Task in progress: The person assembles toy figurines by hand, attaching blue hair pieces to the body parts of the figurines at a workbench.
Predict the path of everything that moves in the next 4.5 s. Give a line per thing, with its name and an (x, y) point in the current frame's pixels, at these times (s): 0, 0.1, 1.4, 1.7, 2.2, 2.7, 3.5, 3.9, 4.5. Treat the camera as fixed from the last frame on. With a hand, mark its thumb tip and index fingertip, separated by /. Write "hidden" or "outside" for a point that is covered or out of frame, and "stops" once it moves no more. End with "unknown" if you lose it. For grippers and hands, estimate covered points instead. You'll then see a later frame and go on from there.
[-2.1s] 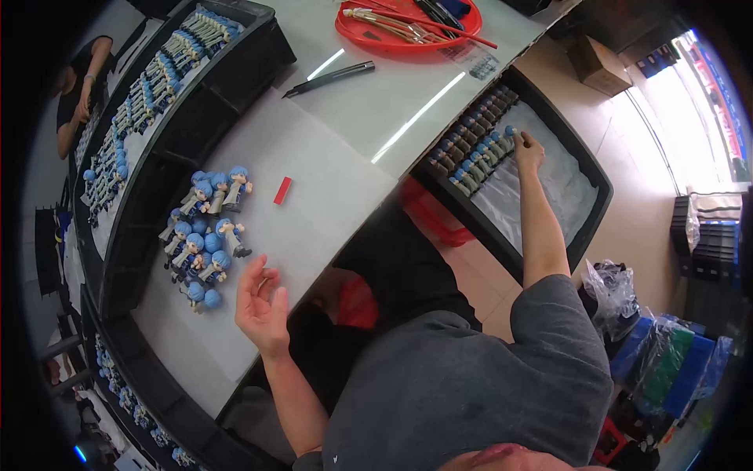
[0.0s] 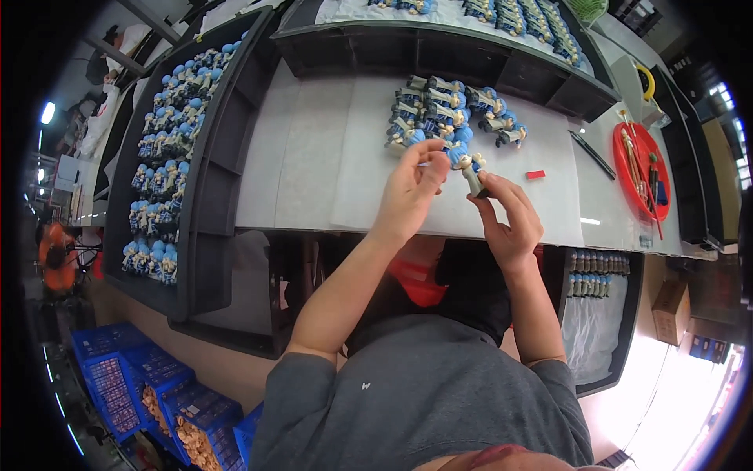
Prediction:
blue-haired figurine: (468, 171) (462, 172) (462, 177) (459, 179) (605, 214) (615, 294) (618, 284) stops
left hand: (432, 163)/(434, 144) (450, 159)/(454, 148) (445, 166)/(456, 150) (443, 171)/(449, 148) (433, 186)/(440, 159) (432, 189)/(441, 165) (464, 203)/(471, 191) (450, 185)/(457, 174) (442, 186)/(452, 175)
right hand: (484, 195)/(499, 170) (475, 195)/(487, 170) (466, 203)/(486, 170) (459, 205)/(485, 167) (591, 224)/(606, 213) (611, 298)/(615, 300) (627, 284)/(623, 284) (563, 276)/(540, 285) (514, 265)/(511, 254)

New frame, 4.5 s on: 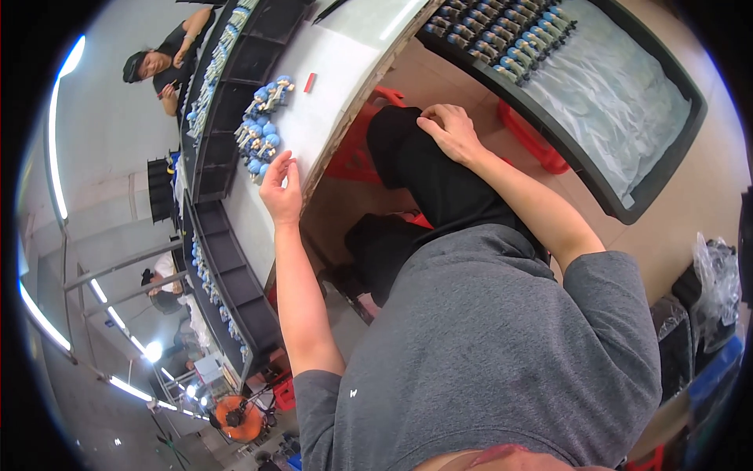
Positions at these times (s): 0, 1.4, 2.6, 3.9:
blue-haired figurine: (280, 91) (273, 97) (283, 154) (280, 148)
left hand: (291, 165)/(287, 154) (296, 149)/(293, 140) (263, 161)/(269, 144) (279, 155)/(274, 143)
right hand: (421, 124)/(425, 117) (288, 94)/(269, 94) (295, 154)/(292, 143) (309, 87)/(288, 78)

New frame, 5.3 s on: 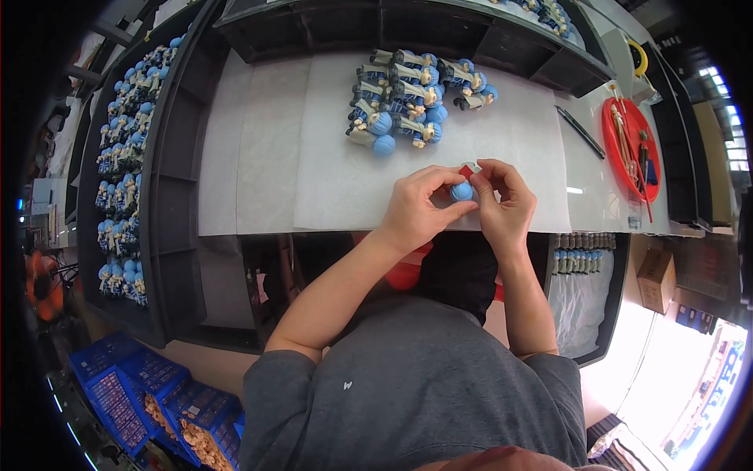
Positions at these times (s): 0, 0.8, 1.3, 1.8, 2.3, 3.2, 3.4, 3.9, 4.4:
right hand: (479, 175)/(484, 164) (483, 171)/(501, 166) (485, 168)/(505, 167) (484, 168)/(505, 170) (485, 169)/(505, 171) (481, 172)/(505, 174) (480, 174)/(504, 175) (473, 172)/(493, 172) (484, 169)/(506, 172)

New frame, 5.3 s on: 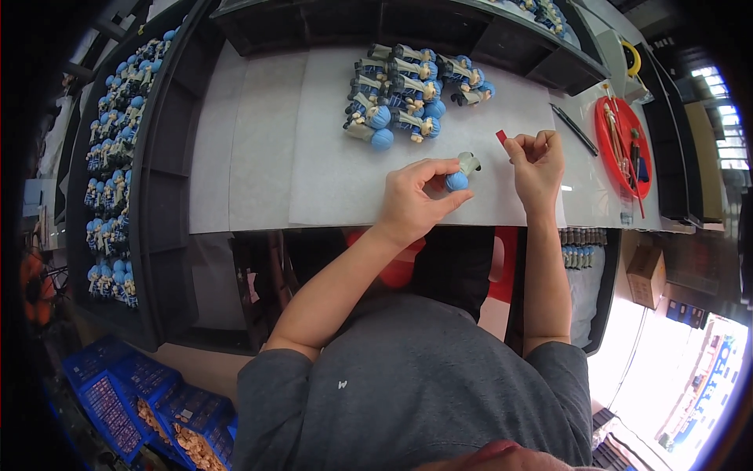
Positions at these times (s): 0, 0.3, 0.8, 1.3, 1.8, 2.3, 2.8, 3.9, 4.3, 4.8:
blue-haired figurine: (462, 173) (458, 177) (463, 171) (462, 168) (457, 168) (451, 169) (451, 189) (585, 258) stops
small red block: (502, 138) (462, 165) (493, 141) (507, 132) (504, 134) (464, 154) (496, 129) stops
left hand: (468, 195)/(458, 168) (467, 197)/(458, 168) (462, 195)/(459, 167) (454, 192)/(458, 162) (462, 192)/(455, 165) (462, 189)/(451, 165) (453, 206)/(464, 176) unknown
right hand: (509, 142)/(532, 145) (476, 165)/(502, 167) (504, 143)/(520, 142) (509, 158)/(510, 145) (512, 144)/(519, 127) (481, 154)/(491, 136) (483, 198)/(482, 174) (589, 260)/(592, 259) (584, 263)/(585, 255) (556, 270)/(561, 259)

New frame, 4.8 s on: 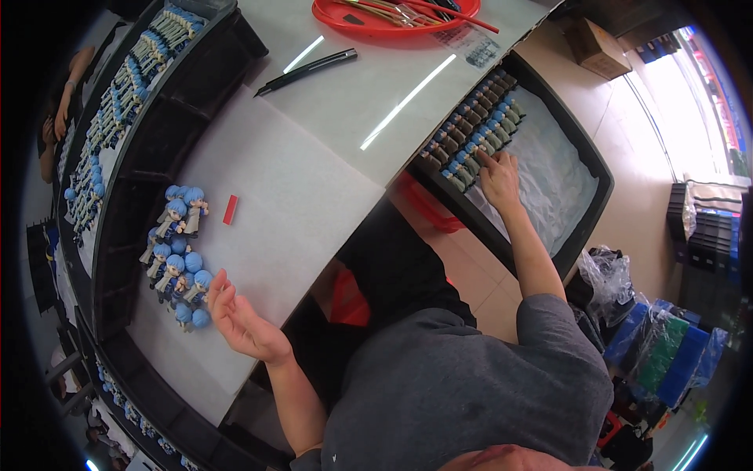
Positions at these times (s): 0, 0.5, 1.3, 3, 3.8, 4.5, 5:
pair of blue-haired figurines: hidden hidden (49, 286) (55, 229) (112, 250) (215, 275) (172, 292)
left hand: (235, 303)/(229, 287) (237, 297)/(229, 284) (261, 290)/(248, 288) (72, 222)/(67, 215) (45, 184)/(49, 188) (235, 263)/(226, 241) (71, 219)/(65, 213)
right hand: (486, 169)/(480, 153) (508, 134)/(506, 121) (490, 85)/(457, 72) (277, 213)/(264, 194) (289, 219)/(291, 200) (283, 221)/(278, 207) (280, 228)/(280, 211)

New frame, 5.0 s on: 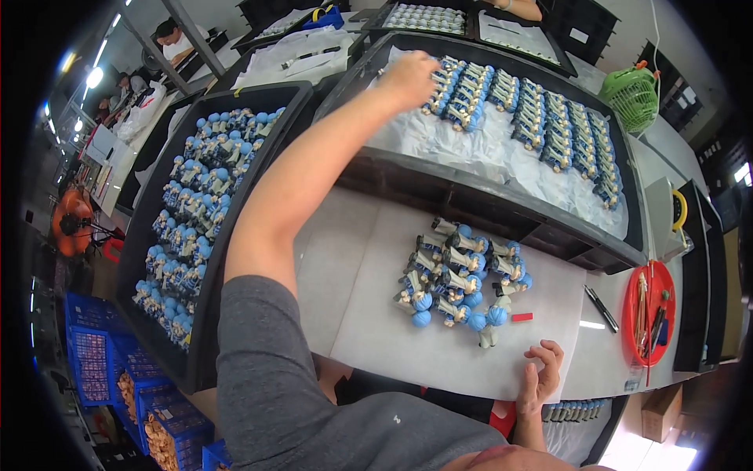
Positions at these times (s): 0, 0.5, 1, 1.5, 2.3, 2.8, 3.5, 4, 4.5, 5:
blue-haired figurine: (437, 123) (491, 212) (548, 356) (520, 383) (501, 342) (493, 329) (492, 341) (489, 342) (490, 346) (488, 352)
left hand: (435, 82)/(437, 69) (391, 63)/(389, 61) (515, 377)/(517, 372) (506, 391)/(514, 373) (505, 329)/(516, 312) (485, 319)/(499, 308) (485, 324)/(498, 314) (483, 322)/(501, 315) (483, 329)/(500, 320) (474, 341)/(491, 327)
right hand: (530, 365)/(532, 353) (530, 367)/(531, 355) (532, 365)/(556, 338) (542, 368)/(521, 341) (507, 361)/(507, 341) (505, 358)/(499, 340) (503, 361)/(495, 344) (497, 366)/(496, 346) (488, 370)/(503, 349) (485, 370)/(520, 355)

